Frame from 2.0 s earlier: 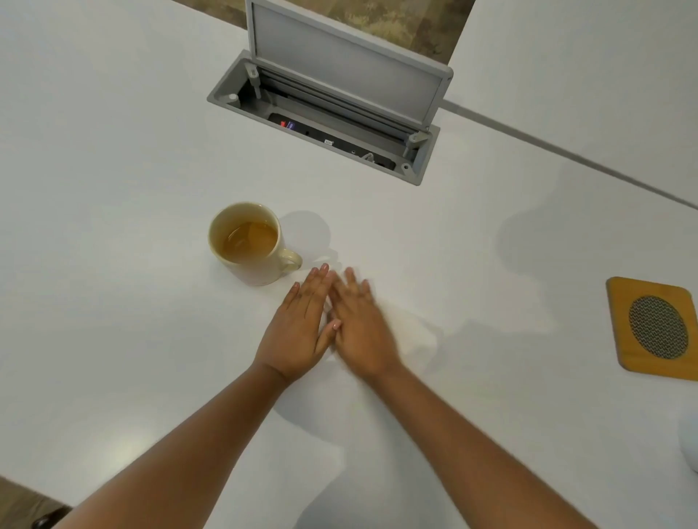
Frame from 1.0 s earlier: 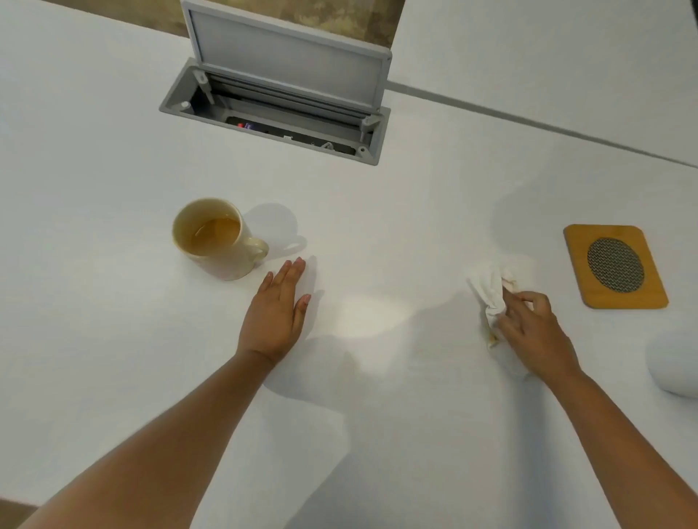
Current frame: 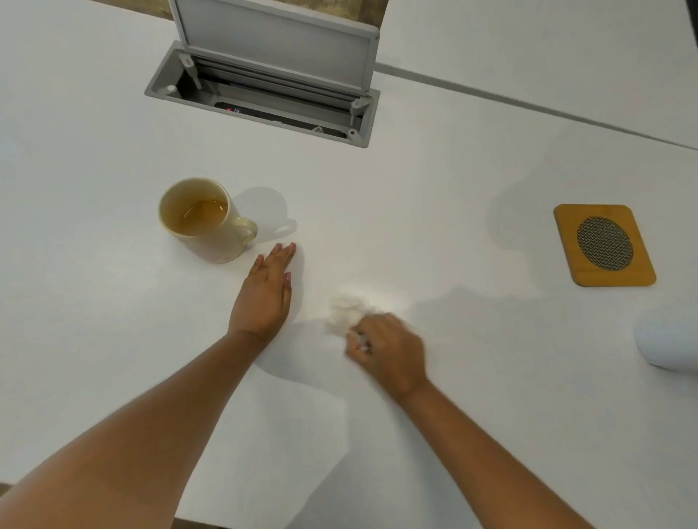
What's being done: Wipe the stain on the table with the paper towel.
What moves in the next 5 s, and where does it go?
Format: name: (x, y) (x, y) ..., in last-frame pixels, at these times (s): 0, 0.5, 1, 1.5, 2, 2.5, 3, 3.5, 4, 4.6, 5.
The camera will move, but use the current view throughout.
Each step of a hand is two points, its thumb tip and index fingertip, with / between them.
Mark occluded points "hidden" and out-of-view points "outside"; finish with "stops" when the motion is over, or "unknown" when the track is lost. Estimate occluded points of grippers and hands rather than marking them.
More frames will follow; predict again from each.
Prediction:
crumpled white paper towel: (350, 315) (470, 301) (323, 320) (344, 242) (309, 304) (440, 222) (329, 291) (479, 277) (421, 384) (364, 308) (351, 300)
left hand: (286, 270)/(291, 243) (288, 270)/(290, 244) (286, 271)/(279, 241) (303, 270)/(279, 239) (291, 268)/(281, 238) (289, 276)/(283, 246) (291, 279)/(284, 250) (280, 274)/(284, 250) (280, 275)/(284, 251) (281, 275)/(285, 250) (279, 277)/(288, 258)
right hand: (355, 332)/(364, 339) (473, 315)/(482, 325) (333, 330)/(346, 335) (346, 254)/(356, 256) (298, 298)/(307, 298) (441, 233)/(450, 238) (330, 311)/(340, 313) (480, 293)/(488, 301) (353, 380)/(359, 381) (353, 286)/(352, 284) (355, 317)/(357, 286)

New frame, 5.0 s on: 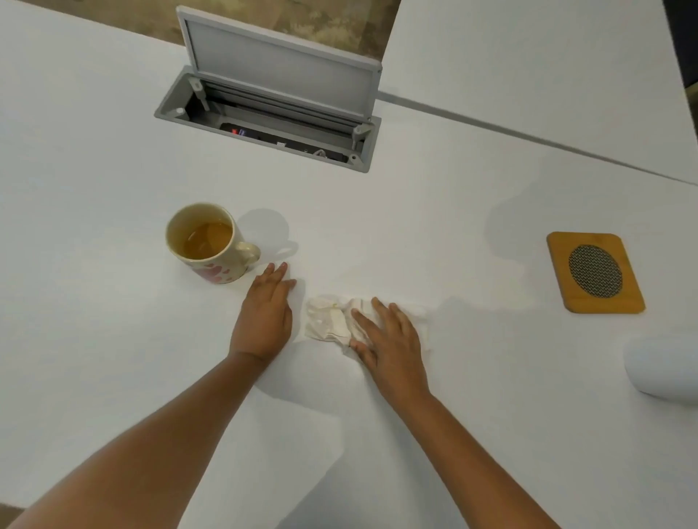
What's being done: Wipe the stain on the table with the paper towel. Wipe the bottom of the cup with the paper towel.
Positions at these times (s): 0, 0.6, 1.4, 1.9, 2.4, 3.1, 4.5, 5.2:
crumpled white paper towel: (349, 322) (368, 330) (428, 306) (350, 326) (346, 316) (351, 307) (357, 311) (300, 307)
cream mug with pink pattern: (207, 242) (207, 242) (215, 245) (215, 244) (213, 243) (232, 223) (362, 262) (363, 211)
left hand: (280, 298)/(289, 279) (215, 238)/(193, 187) (232, 266)/(201, 192) (227, 265)/(202, 192) (231, 266)/(206, 188) (271, 246)/(244, 107) (407, 281)/(374, 142) (434, 219)/(355, 95)
right hand: (353, 339)/(355, 308) (392, 319)/(431, 318) (421, 328)/(429, 315) (337, 346)/(351, 343) (344, 300)/(364, 293) (352, 307)/(348, 284) (366, 295)/(361, 258) (304, 309)/(308, 275)

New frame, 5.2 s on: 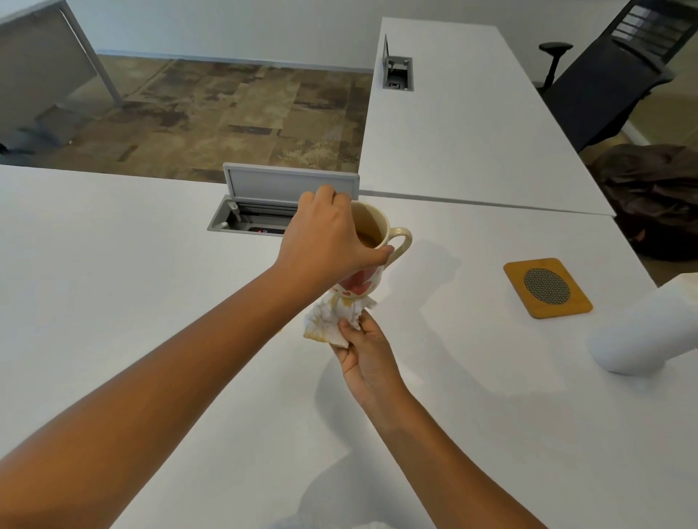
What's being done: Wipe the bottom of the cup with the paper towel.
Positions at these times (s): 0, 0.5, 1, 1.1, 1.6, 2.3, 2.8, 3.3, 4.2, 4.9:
crumpled white paper towel: (335, 317) (332, 315) (372, 318) (372, 313) (327, 331) (374, 328) (356, 345) (389, 345) (350, 355) (351, 350)
cream mug with pink pattern: (363, 247) (364, 268) (355, 276) (355, 272) (359, 274) (372, 279) (382, 284) (386, 304) (369, 295) (332, 317)
left hand: (396, 246)/(350, 200) (398, 266)/(362, 212) (385, 278)/(354, 226) (383, 275)/(350, 223) (389, 273)/(350, 228) (402, 285)/(361, 228) (412, 284)/(369, 234) (415, 315)/(383, 255) (398, 302)/(355, 249) (360, 326)/(327, 270)
right hand: (338, 319)/(337, 297) (347, 298)/(342, 282) (368, 299)/(363, 280) (372, 301)/(366, 280) (330, 325)/(328, 302) (380, 316)/(376, 290) (363, 341)/(359, 316) (386, 315)/(375, 302) (350, 343)/(344, 323) (341, 323)/(333, 310)

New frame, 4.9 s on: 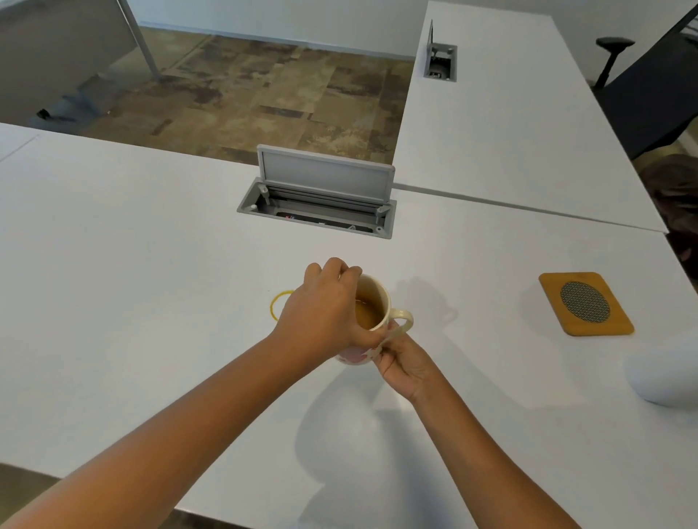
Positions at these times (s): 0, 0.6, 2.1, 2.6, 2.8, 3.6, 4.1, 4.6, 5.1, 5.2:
crumpled white paper towel: (377, 350) (356, 343) (264, 349) (313, 335) (309, 347) (380, 293) (318, 355) (476, 346) (357, 351) (327, 341)
cream mug with pink pattern: (364, 316) (310, 297) (277, 253) (286, 254) (291, 260) (300, 272) (288, 284) (284, 291) stops
left hand: (395, 329)/(362, 267) (332, 305)/(301, 252) (294, 265)/(269, 220) (302, 267)/(278, 222) (306, 274)/(284, 230) (314, 287)/(295, 245) (303, 298)/(283, 255) (306, 304)/(288, 253) (232, 297)/(245, 277) (228, 296)/(242, 276)
right hand: (370, 322)/(362, 307) (371, 350)/(360, 325) (272, 373)/(257, 376) (308, 362)/(297, 350) (323, 392)/(304, 374) (386, 315)/(371, 293) (310, 399)/(297, 374) (484, 381)/(470, 345) (354, 377)/(343, 345) (319, 366)/(311, 333)

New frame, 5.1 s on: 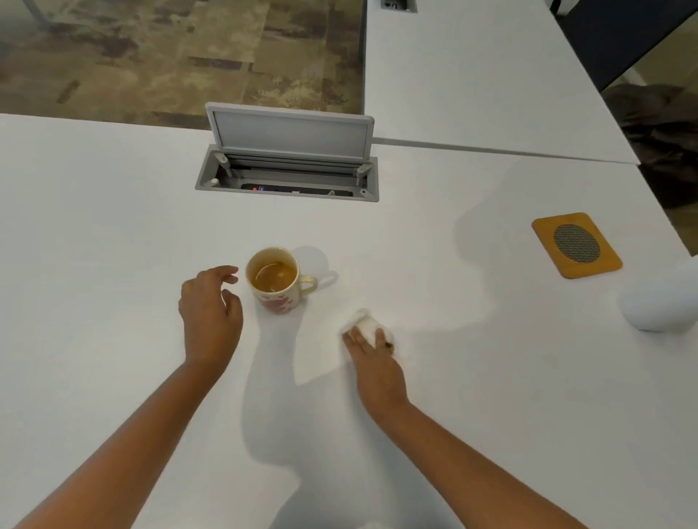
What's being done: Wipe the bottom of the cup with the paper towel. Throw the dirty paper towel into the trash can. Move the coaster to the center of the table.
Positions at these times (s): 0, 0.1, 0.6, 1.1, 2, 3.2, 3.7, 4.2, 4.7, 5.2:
crumpled white paper towel: (366, 330) (333, 325) (256, 350) (408, 323) (461, 352) outside outside hidden hidden hidden
left hand: (220, 296)/(230, 270) (214, 296)/(227, 269) (224, 282)/(249, 260) (237, 280)/(250, 275) (447, 356)/(448, 344) (627, 432)/(631, 430) (557, 386)/(566, 388) (523, 363)/(533, 368) (519, 313)/(529, 315) (567, 245)/(546, 249)
right hand: (368, 358)/(351, 326) (329, 353)/(314, 319) (249, 379)/(241, 365) (423, 346)/(406, 326) (466, 373)/(454, 346) outside outside outside (589, 286)/(591, 290) (603, 246)/(612, 242)

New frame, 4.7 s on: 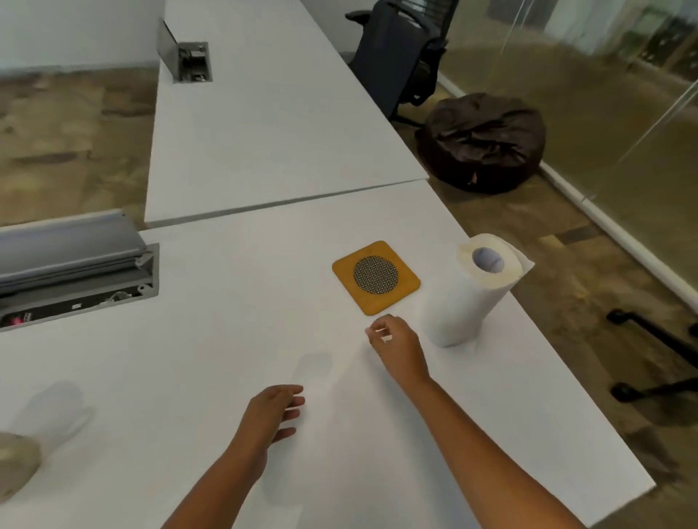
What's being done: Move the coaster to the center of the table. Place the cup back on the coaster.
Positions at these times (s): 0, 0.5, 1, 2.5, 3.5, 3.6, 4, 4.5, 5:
cream mug with pink pattern: (11, 464) (11, 464) (11, 464) (11, 464) (11, 464) (11, 464) (17, 444) (63, 423) (188, 379)
square wooden coaster with mesh center: (375, 276) (375, 279) (357, 292) (199, 402) stops
left hand: (288, 393)/(304, 389) (345, 289)/(340, 294) (325, 303)/(327, 303) (133, 421)/(158, 412) outside outside outside outside (85, 398)/(132, 392)
right hand: (368, 329)/(372, 331) (397, 271)/(407, 263) (385, 293)/(394, 285) (227, 417)/(241, 397) (35, 446)/(18, 407) (22, 452)/(12, 414) outside/(7, 455) (53, 442)/(55, 447) (199, 388)/(192, 382)

